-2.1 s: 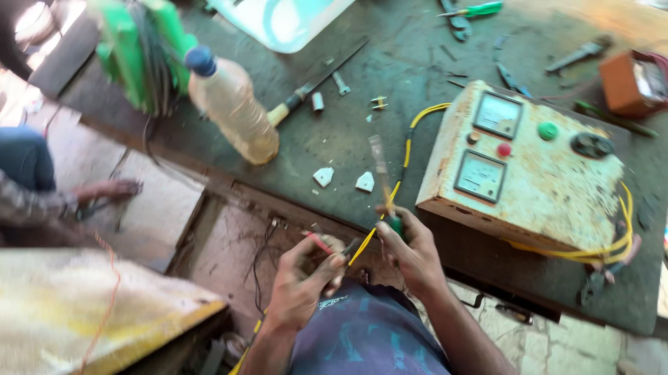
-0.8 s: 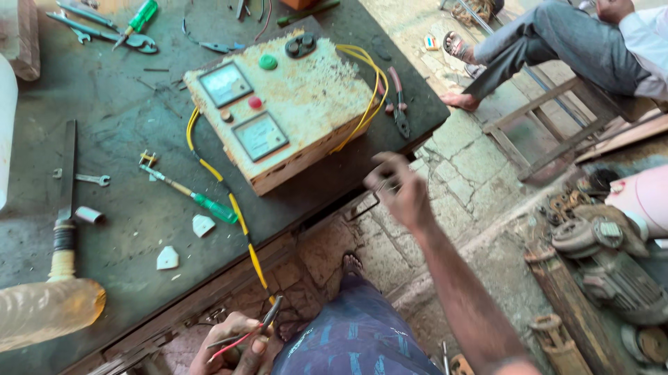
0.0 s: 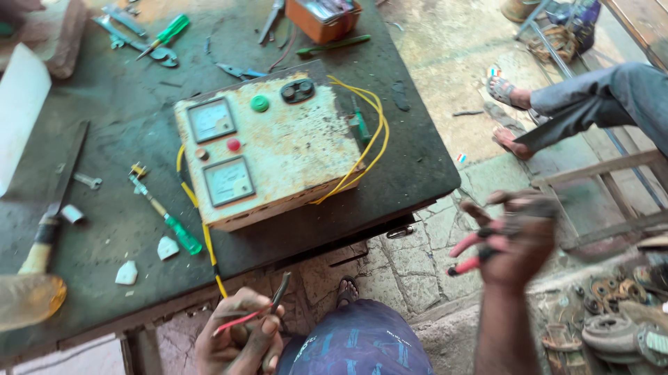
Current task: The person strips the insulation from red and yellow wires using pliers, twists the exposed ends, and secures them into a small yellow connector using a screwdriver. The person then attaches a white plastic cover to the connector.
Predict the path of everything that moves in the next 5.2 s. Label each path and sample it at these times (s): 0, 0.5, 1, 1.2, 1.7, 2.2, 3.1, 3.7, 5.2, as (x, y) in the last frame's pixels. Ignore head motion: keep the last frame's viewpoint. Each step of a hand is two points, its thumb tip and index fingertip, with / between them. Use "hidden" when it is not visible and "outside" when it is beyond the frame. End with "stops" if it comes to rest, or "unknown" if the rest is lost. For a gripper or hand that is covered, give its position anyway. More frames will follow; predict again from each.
red-handled pliers: (501, 235) (419, 272) (248, 337) (236, 360) outside outside outside outside (176, 359)
black cable with red and yellow wire ends: (265, 309) (225, 317) (159, 358) outside outside outside outside outside outside
left hand: (272, 320)/(262, 301) (227, 336)/(216, 313) (163, 373)/(153, 355) outside/(142, 374) outside outside outside outside outside
right hand: (525, 218)/(513, 211) (427, 291)/(403, 264) outside/(234, 345) outside/(221, 373) outside/(206, 353) outside outside outside outside/(156, 341)

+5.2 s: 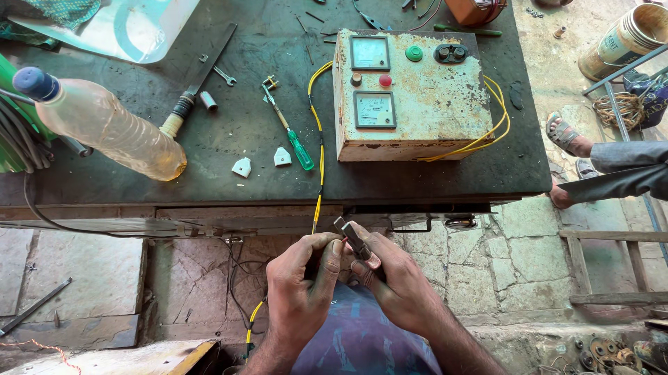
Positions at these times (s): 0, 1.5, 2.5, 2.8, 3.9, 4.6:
red-handled pliers: (360, 248) (356, 256) (364, 252) (355, 249) (344, 251) (344, 255)
black cable with red and yellow wire ends: (342, 244) (336, 275) (317, 237) (309, 237) (322, 246) (307, 252)
left hand: (337, 245)/(339, 239) (323, 274)/(324, 284) (314, 236)/(319, 236) (312, 247)/(308, 249) (327, 252)/(316, 245) (322, 258)/(318, 245)
right hand: (352, 267)/(353, 225) (347, 275)/(343, 226) (359, 273)/(346, 246) (354, 262)/(335, 248) (346, 271)/(341, 222) (332, 270)/(333, 240)

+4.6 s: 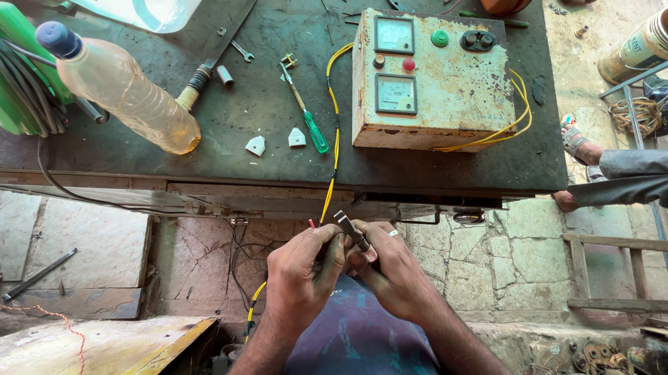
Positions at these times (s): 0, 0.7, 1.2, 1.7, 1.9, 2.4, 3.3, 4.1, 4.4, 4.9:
red-handled pliers: (360, 242) (361, 239) (360, 240) (362, 239) (362, 241) (363, 244) (377, 240) (356, 243) (360, 238) (359, 236)
black cable with red and yellow wire ends: (326, 235) (330, 227) (332, 231) (324, 240) (325, 242) (336, 222) (336, 241) (336, 244) (334, 235) (324, 229)
left hand: (341, 243)/(337, 230) (341, 236)/(339, 235) (340, 233)/(342, 241) (347, 240)/(341, 237) (345, 241)/(342, 236) (357, 256)/(335, 252) (335, 260)/(328, 265) (329, 249)/(341, 245) (322, 233)/(319, 215) (338, 236)/(333, 223)
right hand: (348, 256)/(350, 226) (347, 252)/(352, 207) (348, 250)/(347, 213) (348, 255)/(354, 206) (350, 257)/(357, 205) (357, 261)/(361, 213) (362, 255)/(361, 233) (344, 256)/(344, 223) (346, 246)/(348, 221) (346, 249)/(349, 212)

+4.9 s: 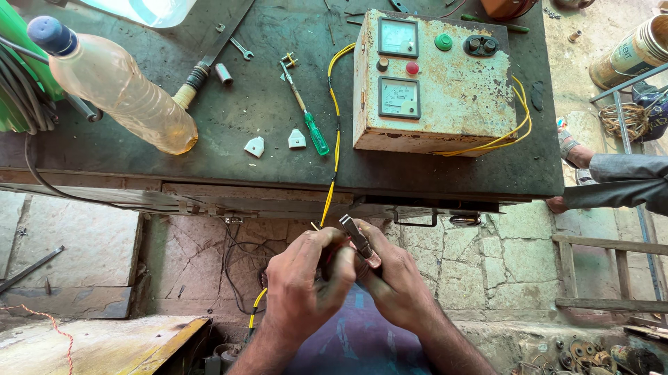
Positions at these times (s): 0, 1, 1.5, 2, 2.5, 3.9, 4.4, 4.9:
red-handled pliers: (363, 245) (362, 251) (363, 255) (371, 241) (367, 254) (370, 245) (388, 235) (399, 234)
black cable with red and yellow wire ends: (330, 240) (329, 244) (330, 245) (318, 271) (326, 237) (326, 253) (334, 266) (341, 270)
left hand: (344, 247)/(340, 235) (346, 258)/(339, 246) (346, 262)/(340, 248) (337, 262)/(303, 269) (332, 249)/(331, 239) (336, 253)/(310, 264) (334, 287)/(318, 278) (333, 285)/(328, 233)
right hand: (350, 259)/(353, 220) (350, 271)/(345, 225) (357, 271)/(354, 230) (351, 257)/(347, 250) (350, 267)/(345, 249) (354, 265)/(350, 237) (349, 262)/(357, 231) (359, 256)/(364, 234)

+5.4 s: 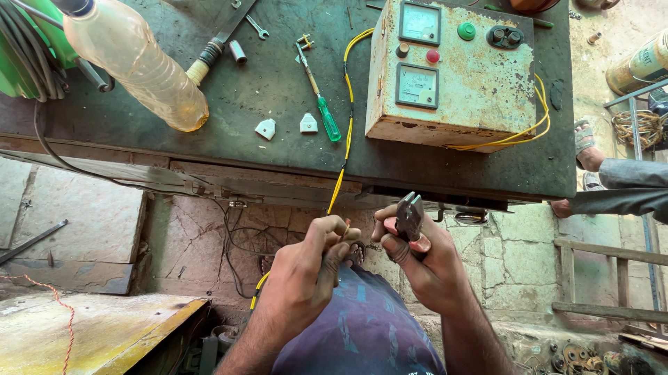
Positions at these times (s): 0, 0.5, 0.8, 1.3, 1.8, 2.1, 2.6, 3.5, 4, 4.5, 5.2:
red-handled pliers: (407, 227) (370, 244) (364, 245) (366, 242) (366, 239) (369, 241) (390, 228) (395, 159) stops
black cable with red and yellow wire ends: (341, 237) (346, 235) (342, 238) (340, 228) (346, 231) (344, 224) (333, 232) (355, 226) (371, 239) (365, 238) (351, 219)
left hand: (344, 248)/(340, 230) (351, 246)/(350, 236) (338, 257)/(340, 245) (349, 247)/(345, 238) (351, 241)/(346, 238) (359, 245)/(351, 234) (355, 232)/(318, 249) (362, 242)/(361, 227) (376, 250)/(372, 243) (374, 252)/(371, 248) (357, 254)/(348, 245)
right hand: (385, 239)/(384, 221) (360, 263)/(357, 226) (363, 268)/(359, 221) (354, 249)/(357, 213) (361, 257)/(366, 207) (362, 251)/(365, 215) (372, 240)/(371, 212) (395, 179)/(398, 157) (385, 248)/(389, 236) (403, 230)/(403, 226) (384, 209)/(380, 222)

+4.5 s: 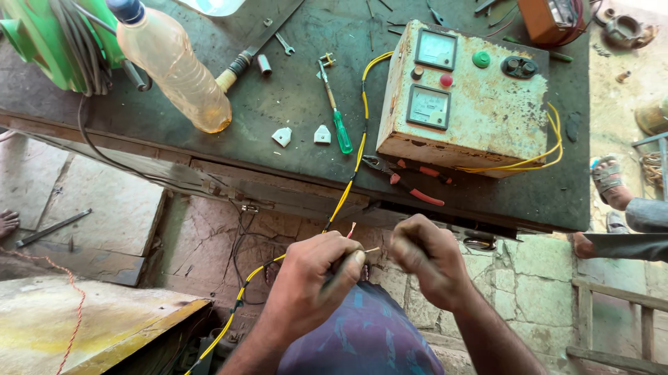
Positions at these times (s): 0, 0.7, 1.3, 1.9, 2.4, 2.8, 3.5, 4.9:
black cable with red and yellow wire ends: (353, 244) (345, 227) (331, 244) (277, 241) (293, 245) (285, 253) (304, 257) (288, 271)
left hand: (360, 258)/(358, 254) (344, 259)/(337, 249) (325, 259)/(334, 262) (294, 258)/(291, 253) (306, 261)/(299, 250) (298, 273)/(298, 259) (309, 285)/(307, 271) (311, 275)/(289, 269)
right hand: (394, 242)/(395, 239) (380, 222)/(376, 234) (355, 250)/(341, 241) (350, 231)/(343, 223) (322, 239)/(320, 232) (334, 265)/(314, 237) (329, 276)/(325, 262) (308, 274)/(298, 263)

